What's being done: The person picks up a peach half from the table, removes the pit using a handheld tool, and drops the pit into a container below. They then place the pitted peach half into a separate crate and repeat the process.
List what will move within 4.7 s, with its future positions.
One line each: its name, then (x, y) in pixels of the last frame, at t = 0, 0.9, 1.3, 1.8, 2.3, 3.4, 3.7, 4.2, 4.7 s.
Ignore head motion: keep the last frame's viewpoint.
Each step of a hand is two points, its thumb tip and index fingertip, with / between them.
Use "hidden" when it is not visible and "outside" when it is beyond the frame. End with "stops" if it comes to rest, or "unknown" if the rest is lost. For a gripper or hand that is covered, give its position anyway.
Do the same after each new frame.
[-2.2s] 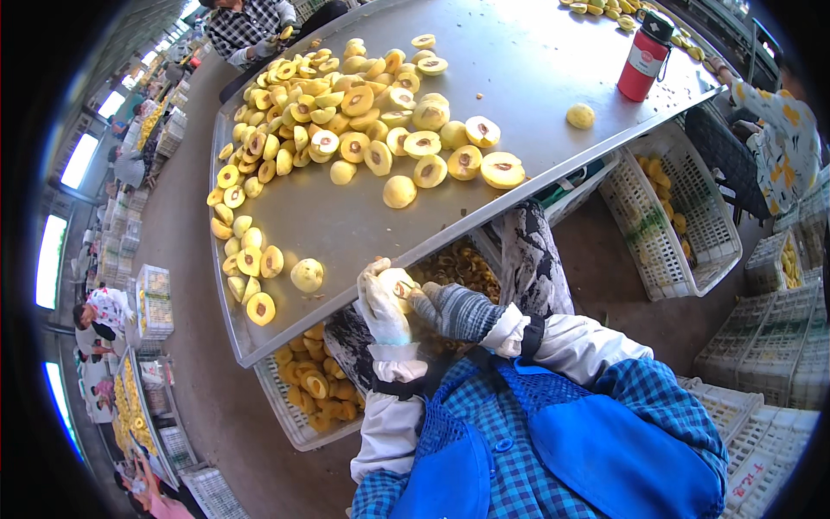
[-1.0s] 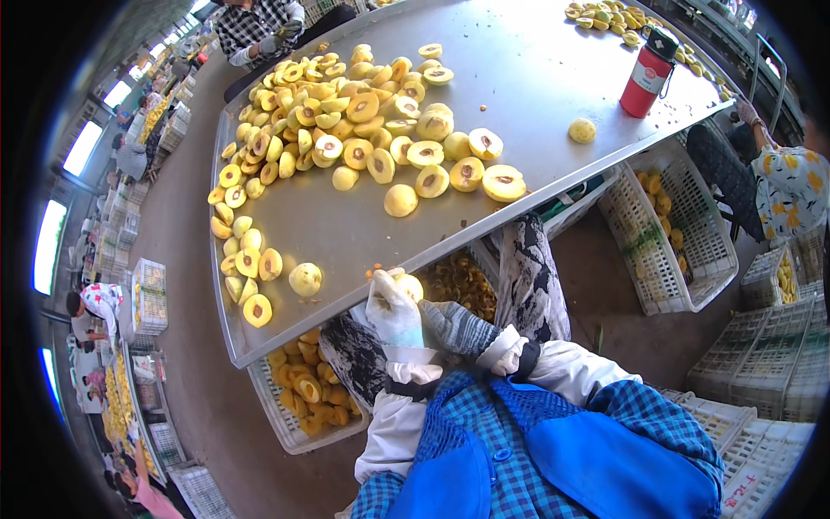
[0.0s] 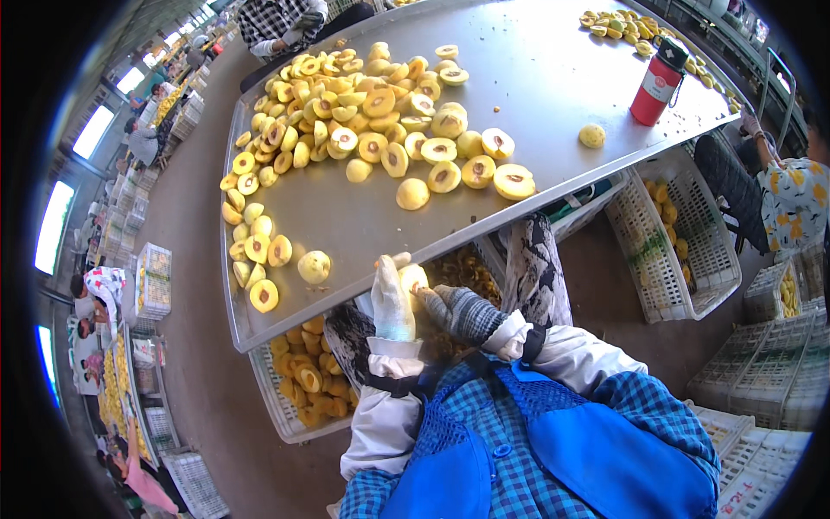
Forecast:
left hand: (376, 257)/(408, 259) (392, 250)/(406, 256) (390, 247)/(405, 255) (391, 242)/(407, 250) (391, 239)/(405, 251) (403, 240)/(422, 265) (393, 248)/(415, 262) stops
right hand: (425, 298)/(425, 301) (421, 309)/(412, 302) (417, 301)/(407, 307) (415, 287)/(406, 314) (412, 288)/(412, 315) (419, 292)/(414, 309) (418, 291)/(409, 307) (413, 298)/(408, 316) (412, 296)/(415, 317)

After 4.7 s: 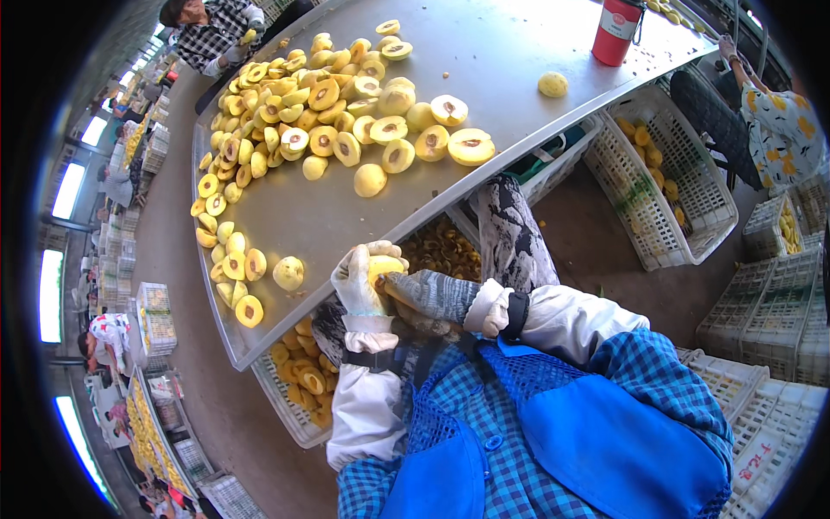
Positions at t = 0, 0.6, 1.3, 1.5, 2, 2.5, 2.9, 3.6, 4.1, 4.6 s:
metal pitting tool: hidden hidden (407, 322) (413, 283) (401, 278) (359, 281) (369, 293) (375, 302) (385, 316) (436, 272)
yellow peach half: (384, 270) (394, 278) (344, 290) (281, 357) hidden hidden hidden hidden hidden hidden
yellow peach half: (288, 272) (288, 272) (288, 272) (288, 272) (277, 276) (339, 288) (359, 290) (366, 282) (385, 292) hidden
left hand: (355, 243)/(381, 244) (379, 249)/(397, 253) (309, 279)/(331, 263) (252, 345)/(263, 335) (280, 266)/(277, 257) (305, 281)/(326, 256) (326, 270)/(336, 257) (331, 256)/(357, 253) (364, 271)/(382, 274) (279, 351)/(256, 354)
right hand: (381, 286)/(390, 305) (400, 298)/(394, 303) (404, 325)/(416, 314) (413, 295)/(422, 291) (412, 288)/(417, 280) (360, 294)/(366, 282) (371, 299)/(386, 296) (370, 297)/(371, 311) (385, 307)/(405, 330) (424, 273)/(435, 299)

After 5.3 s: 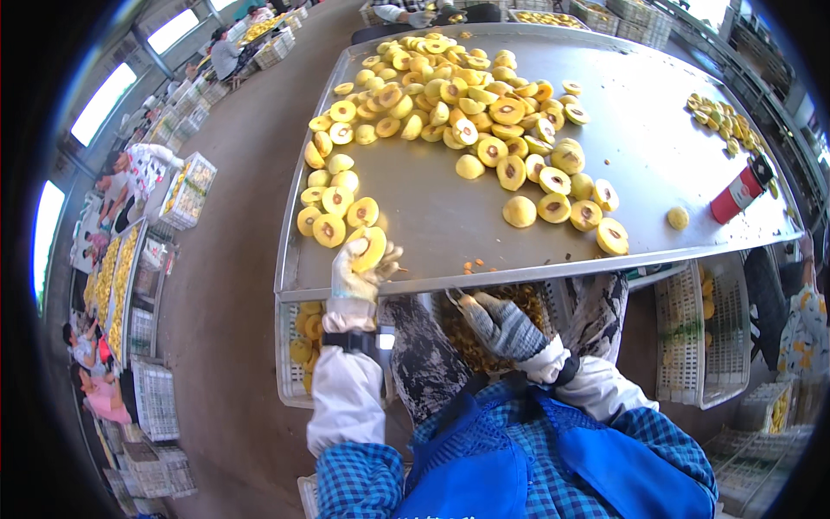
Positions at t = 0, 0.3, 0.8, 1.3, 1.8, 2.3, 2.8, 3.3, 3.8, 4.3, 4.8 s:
metal pitting tool: (456, 297) (453, 282) (469, 289) (481, 308) (499, 327) (490, 332) (497, 316) (478, 269) (484, 288) (498, 305) (498, 341)
yellow peach half: (366, 249) (436, 282) (468, 280) (497, 292) (495, 295) hidden hidden hidden hidden hidden hidden
yellow peach half: (363, 213) (363, 213) (363, 213) (363, 213) (363, 213) (363, 213) (397, 212) (464, 264) (475, 277) (490, 289) (504, 314)
left hand: (365, 240)/(377, 232) (395, 254)/(434, 247) (423, 261)/(449, 252) (470, 268)/(486, 271) (460, 257)/(492, 261) (349, 233)/(328, 210) (404, 212)/(400, 195) (431, 236)/(464, 232) (433, 250)/(467, 252) (472, 253)/(495, 262) (504, 302)/(510, 301)
right hand: (468, 310)/(463, 309) (463, 294)/(464, 288) (469, 297)/(468, 289) (484, 309)/(480, 319) (503, 336)/(489, 324) (498, 334)/(495, 347) (494, 317)/(490, 320) (487, 278)/(500, 276) (489, 290)/(498, 295) (507, 295)/(497, 325) (508, 365)/(498, 351)

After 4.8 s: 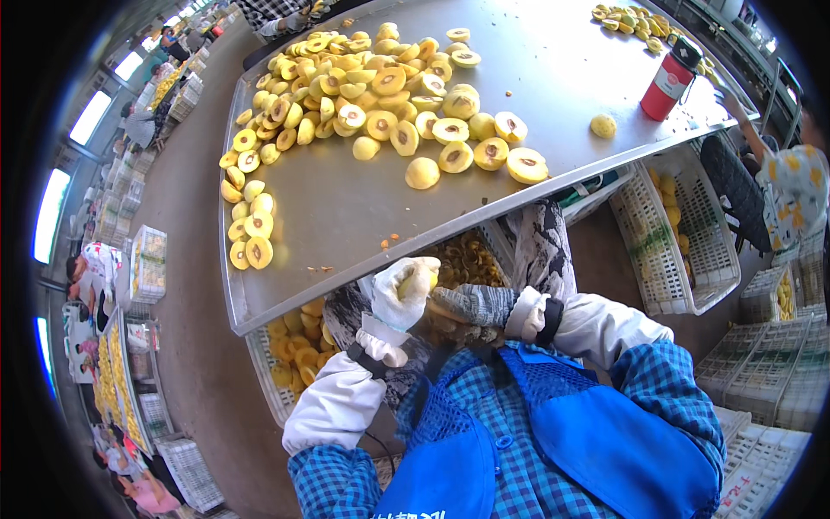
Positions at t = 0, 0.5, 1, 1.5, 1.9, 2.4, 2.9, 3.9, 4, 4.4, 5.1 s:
metal pitting tool: (434, 306) (434, 304) (440, 310) (428, 321) (451, 300) (436, 308) (379, 257) (405, 267) (405, 270) (416, 270) (424, 269)
yellow peach half: (425, 278) (424, 285) (429, 283) (392, 277) hidden hidden hidden hidden hidden hidden hidden
yellow peach half: (258, 252) (258, 252) (258, 252) (258, 252) (258, 252) (294, 236) (348, 255) (392, 261) (394, 266) (402, 261) (413, 260)
left hand: (421, 266)/(432, 263) (394, 254)/(428, 251) (419, 262)/(434, 260) (353, 255)/(383, 244) (265, 309)/(230, 305) (294, 238)/(280, 222) (307, 244)/(347, 226) (370, 249)/(386, 239) (369, 249)/(385, 240) (389, 243)/(397, 240) (396, 235)/(402, 226)
right hand: (451, 327)/(439, 315) (445, 299)/(439, 321) (450, 307)/(450, 319) (429, 312)/(441, 331) (444, 298)/(455, 299) (430, 305)/(441, 301) (394, 266)/(401, 259) (409, 264)/(407, 278) (412, 266)/(409, 280) (425, 273)/(418, 283) (436, 274)/(420, 279)

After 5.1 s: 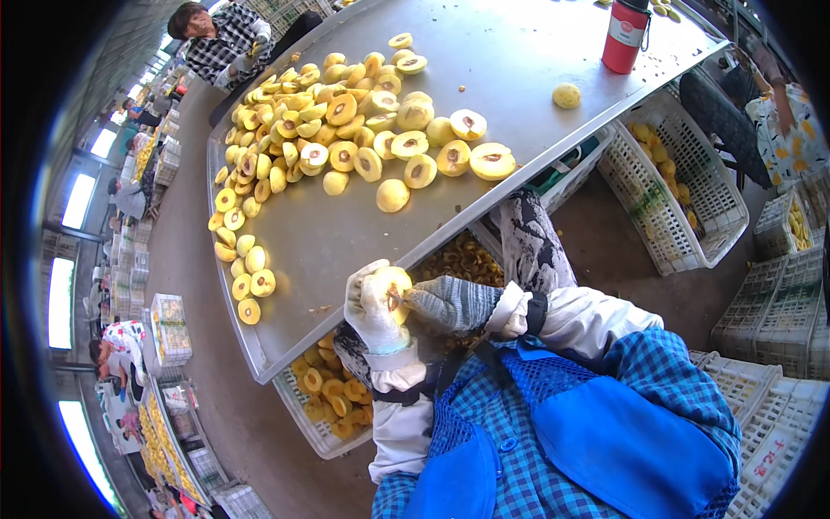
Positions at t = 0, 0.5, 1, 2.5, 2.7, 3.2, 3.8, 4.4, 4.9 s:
metal pitting tool: (402, 300) (400, 301) (427, 300) hidden hidden (441, 298) (430, 304) (417, 310) (372, 282)
yellow peach half: (392, 292) (394, 294) (408, 282) (430, 310) (434, 318) (319, 335) hidden hidden hidden
yellow peach half: (262, 283) (262, 283) (262, 283) (262, 283) (262, 283) (262, 283) (278, 279) (286, 292) (360, 282)
left hand: (367, 276)/(372, 264) (380, 274)/(391, 265) (394, 270)/(406, 260) (441, 306)/(445, 290) (444, 314)/(448, 296) (288, 333)/(301, 317) (283, 278)/(268, 272) (261, 284)/(285, 260) (322, 273)/(349, 248)
right hand: (414, 303)/(403, 310) (408, 298)/(428, 322) (421, 289)/(430, 317) (437, 332)/(434, 341) (442, 339)/(437, 349) (445, 317)/(439, 313) (449, 317)/(444, 308) (416, 314)/(420, 309) (389, 286)/(400, 275)

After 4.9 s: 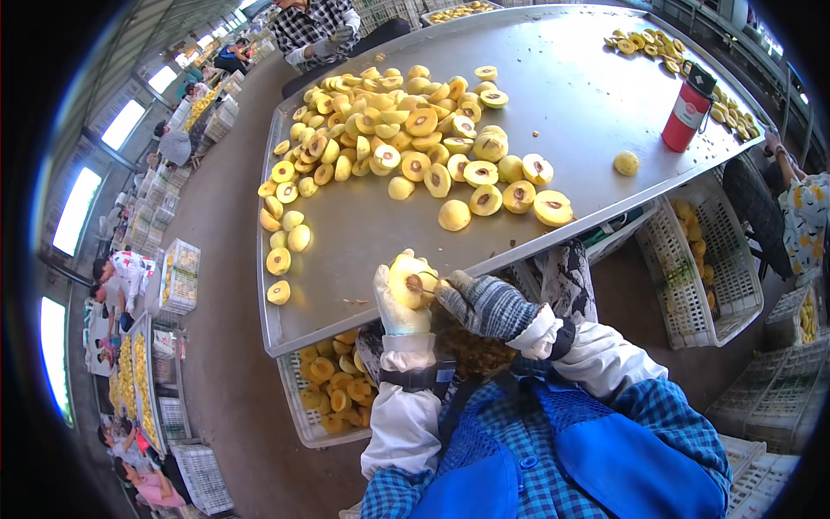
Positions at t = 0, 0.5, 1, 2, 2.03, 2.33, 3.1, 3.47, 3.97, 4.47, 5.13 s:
metal pitting tool: (427, 284) (428, 290) (441, 304) (446, 302) (446, 303) (451, 308) (463, 309) (469, 309) (469, 302) (462, 317) (452, 342)
yellow peach half: (412, 282) (416, 288) (430, 297) (434, 300) (434, 301) (441, 304) (454, 305) (457, 307) (461, 283) (442, 287) (426, 314)
left hand: (377, 263)/(408, 248) (382, 278)/(408, 259) (398, 281)/(420, 271) (398, 277)/(435, 267) (401, 276)/(438, 268) (410, 282)/(442, 277) (431, 271)/(457, 286) (444, 274)/(456, 289) (445, 272)/(449, 272) (444, 271)/(439, 261) (392, 294)/(421, 283)
right hand: (443, 292)/(453, 285) (434, 293)/(444, 296) (440, 300)/(454, 311) (452, 305)/(471, 299) (450, 307)/(473, 303) (455, 311)/(475, 306) (466, 313)/(472, 299) (470, 313)/(473, 300) (466, 304)/(458, 310) (464, 328)/(451, 309) (460, 335)/(458, 362)

